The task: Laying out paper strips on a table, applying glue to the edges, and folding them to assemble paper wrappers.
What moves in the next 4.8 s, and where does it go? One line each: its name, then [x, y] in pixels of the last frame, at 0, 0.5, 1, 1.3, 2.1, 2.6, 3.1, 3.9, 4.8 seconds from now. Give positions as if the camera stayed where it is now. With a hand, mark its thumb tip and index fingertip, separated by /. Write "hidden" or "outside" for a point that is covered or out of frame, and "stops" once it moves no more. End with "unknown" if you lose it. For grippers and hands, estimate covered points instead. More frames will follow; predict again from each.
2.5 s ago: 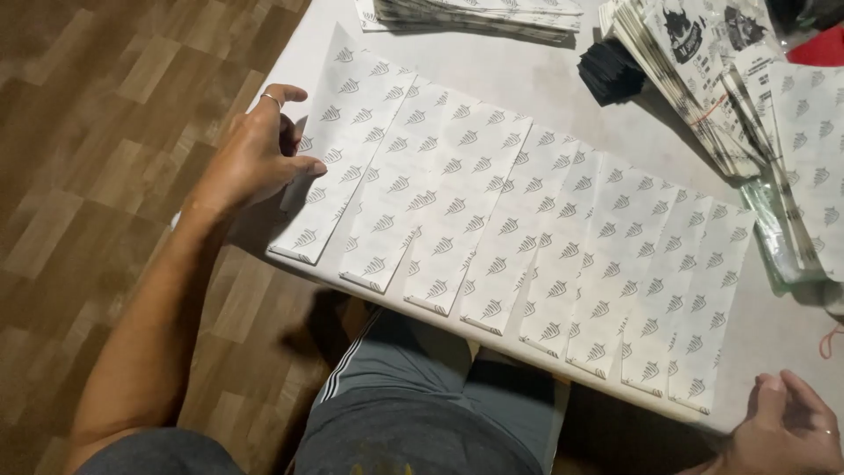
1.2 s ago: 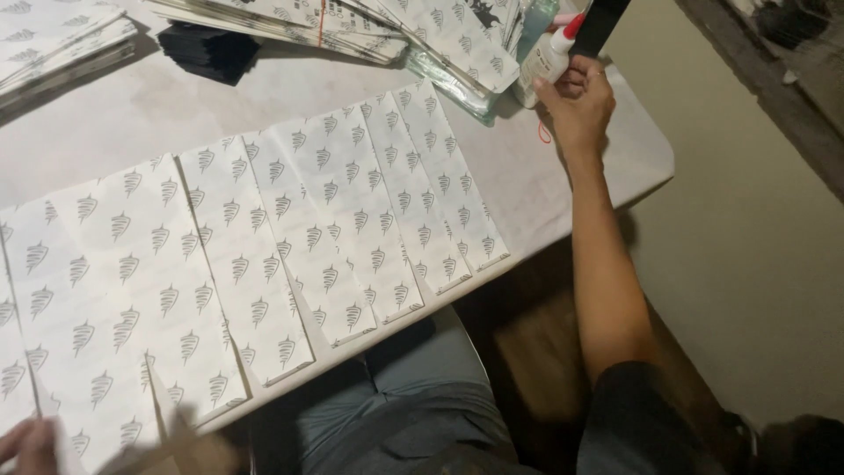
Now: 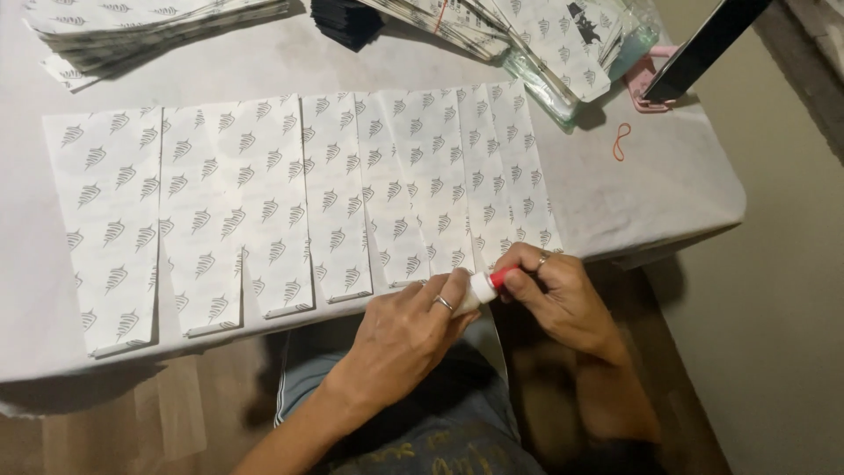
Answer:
white glue bottle with red nozzle: [455, 297] [436, 349] [424, 384] [449, 363] [441, 337] [449, 352] [452, 371] [447, 333] [586, 284]
left hand: [474, 306]/[461, 274] [463, 340]/[464, 327] [444, 366]/[461, 351] [467, 370]/[468, 339] [460, 335]/[461, 320] [472, 376]/[471, 329] [476, 399]/[481, 351] [469, 347]/[453, 313] [561, 310]/[540, 283]
right hand: [506, 276]/[497, 288] [490, 303]/[484, 306] [539, 282]/[534, 303] [523, 298]/[511, 310] [497, 336]/[499, 316] [524, 343]/[511, 336] [529, 357]/[526, 356] [510, 308]/[519, 303] [615, 293]/[587, 278]

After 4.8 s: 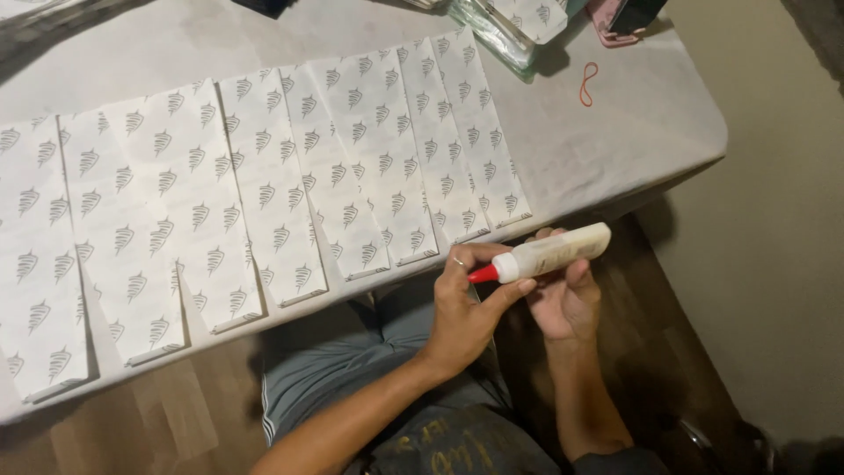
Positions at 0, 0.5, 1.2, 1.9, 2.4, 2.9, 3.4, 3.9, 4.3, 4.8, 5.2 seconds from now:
white glue bottle with red nozzle: [554, 251] [783, 311] [621, 215] [614, 211] [593, 216] [589, 207] [592, 205] [590, 205] [571, 214] [569, 213] [639, 204]
left hand: [526, 283]/[502, 258] [483, 214]/[487, 204] [486, 219]/[492, 213] [497, 228]/[492, 214] [497, 226]/[492, 213] [497, 230]/[494, 213] [499, 234]/[494, 213] [499, 232]/[494, 213] [498, 230]/[496, 210] [499, 232]/[496, 212] [493, 229]/[494, 212]
right hand: [587, 254]/[557, 242] [793, 318]/[794, 299] [606, 225]/[650, 212] [604, 218]/[638, 211] [583, 221]/[619, 211] [579, 208]/[608, 204] [585, 205]/[614, 201] [583, 206]/[613, 201] [564, 215]/[594, 210] [563, 215]/[592, 209] [650, 207]/[662, 196]

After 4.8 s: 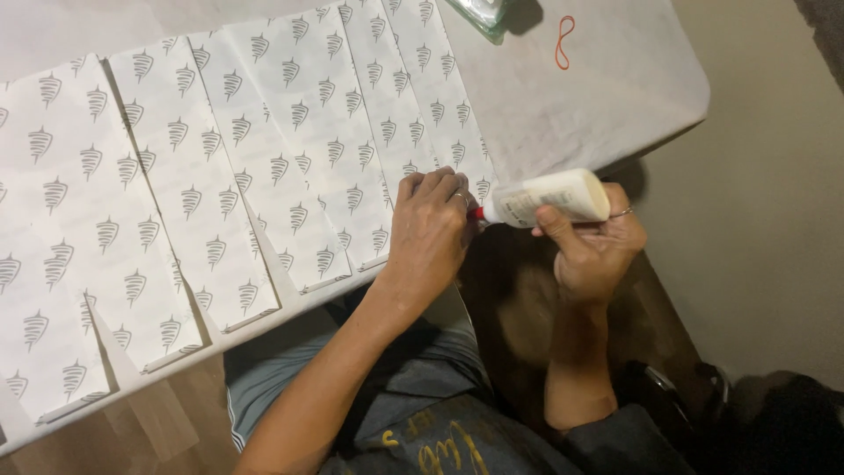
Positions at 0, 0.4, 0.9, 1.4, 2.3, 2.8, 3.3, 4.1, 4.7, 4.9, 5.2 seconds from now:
white glue bottle with red nozzle: [549, 199] [624, 187] [586, 220] [706, 259] [563, 199] [559, 197] [558, 200] [579, 197] [566, 198] [558, 202] [567, 199]
left hand: [474, 223]/[469, 201] [466, 219]/[467, 201] [471, 219]/[465, 216] [463, 202]/[459, 225] [473, 224]/[467, 207] stops
right hand: [543, 202]/[573, 194] [636, 190]/[648, 177] [602, 235]/[656, 245] [559, 210]/[535, 207] [554, 200]/[586, 194] [552, 199]/[583, 194] [553, 201]/[585, 199] [575, 197]/[607, 199] [562, 200]/[594, 200] [554, 203]/[585, 200] [562, 201]/[594, 199]

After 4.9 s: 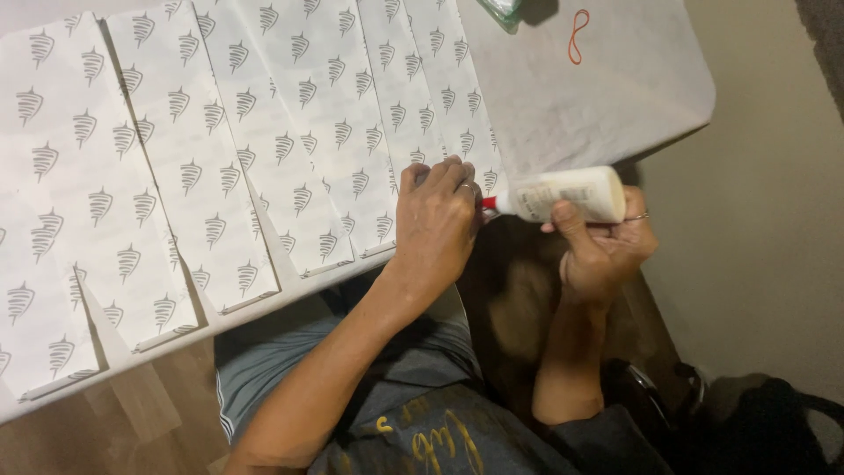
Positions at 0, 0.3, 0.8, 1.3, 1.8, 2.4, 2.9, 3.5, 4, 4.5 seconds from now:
white glue bottle with red nozzle: [566, 197] [575, 193] [613, 193] [579, 191] [567, 192] [557, 193] [611, 190] [526, 203] [529, 203] [546, 200]
left hand: [477, 215]/[473, 191] [476, 214]/[472, 192] [484, 209]/[473, 191] [473, 199]/[469, 188] [464, 200]/[467, 190] [462, 200]/[468, 190] [447, 196]/[457, 195] [431, 238]/[426, 211] [430, 242]/[426, 209] [435, 234]/[427, 210]
right hand: [562, 197]/[593, 196] [570, 196]/[602, 195] [609, 190]/[635, 197] [573, 193]/[601, 193] [565, 194]/[594, 192] [558, 194]/[585, 194] [616, 189]/[633, 192] [518, 212]/[551, 197] [519, 211]/[552, 196] [540, 210]/[574, 197]

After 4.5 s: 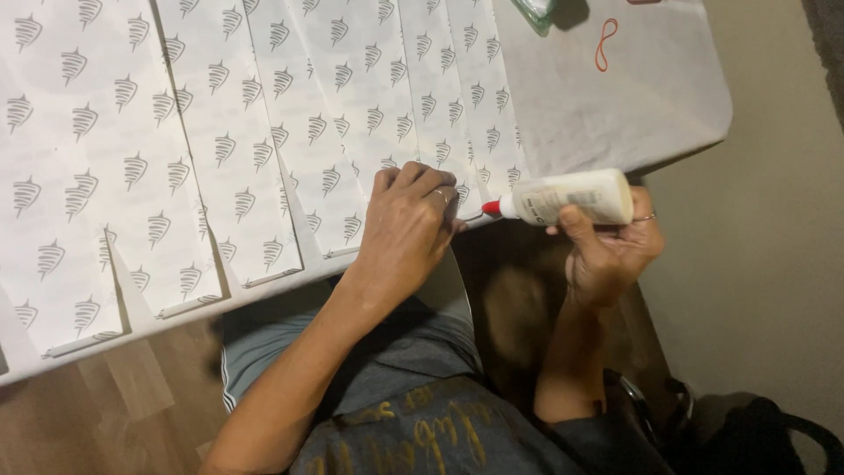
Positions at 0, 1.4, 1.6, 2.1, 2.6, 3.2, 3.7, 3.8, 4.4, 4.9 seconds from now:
white glue bottle with red nozzle: [570, 199] [544, 195] [555, 193] [558, 192] [562, 197] [560, 196] [578, 195] [592, 200] [488, 213] [503, 211]
left hand: [458, 225]/[452, 201] [460, 224]/[454, 198] [459, 226]/[454, 199] [463, 220]/[452, 200] [456, 207]/[453, 197] [439, 201]/[452, 201] [432, 207]/[454, 202] [422, 211]/[443, 200] [388, 251]/[390, 228] [388, 255]/[389, 220]
right hand: [564, 208]/[597, 198] [543, 203]/[572, 194] [553, 200]/[580, 193] [556, 200]/[583, 192] [560, 204]/[590, 198] [552, 202]/[581, 195] [575, 201]/[605, 195] [584, 203]/[615, 198] [481, 223]/[513, 203] [493, 222]/[526, 202]

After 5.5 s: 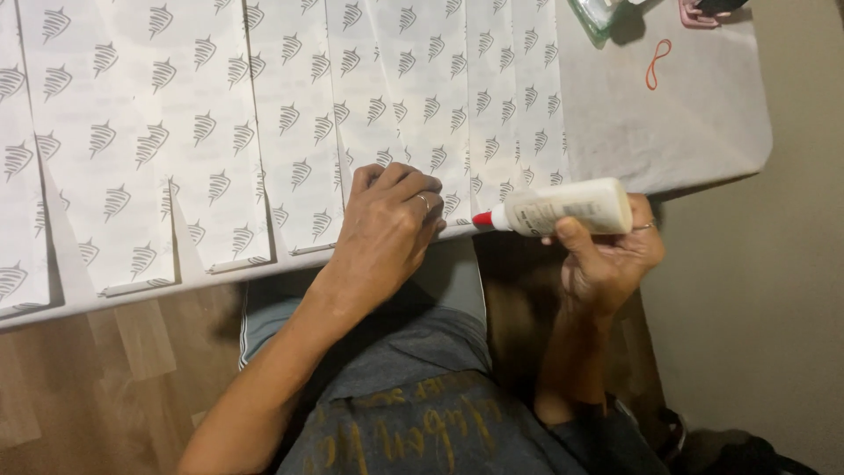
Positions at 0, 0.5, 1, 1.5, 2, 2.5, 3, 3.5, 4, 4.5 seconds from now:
white glue bottle with red nozzle: [563, 210] [521, 212] [507, 212] [543, 211] [460, 210] [481, 208] [507, 210] [461, 212] [450, 210] [512, 203]
left hand: [438, 222]/[437, 209] [428, 210]/[438, 210] [421, 211]/[437, 210] [379, 213]/[387, 214] [380, 248]/[380, 231] [376, 249]/[378, 229] [384, 233]/[383, 223] [368, 222]/[382, 224] [364, 223]/[384, 224] [336, 219]/[358, 223]
right hand: [552, 217]/[587, 203] [509, 222]/[546, 206] [499, 220]/[532, 206] [542, 221]/[577, 207] [460, 223]/[491, 201] [478, 222]/[509, 198] [498, 223]/[533, 202] [460, 226]/[493, 201] [452, 222]/[483, 199] [509, 219]/[541, 199]

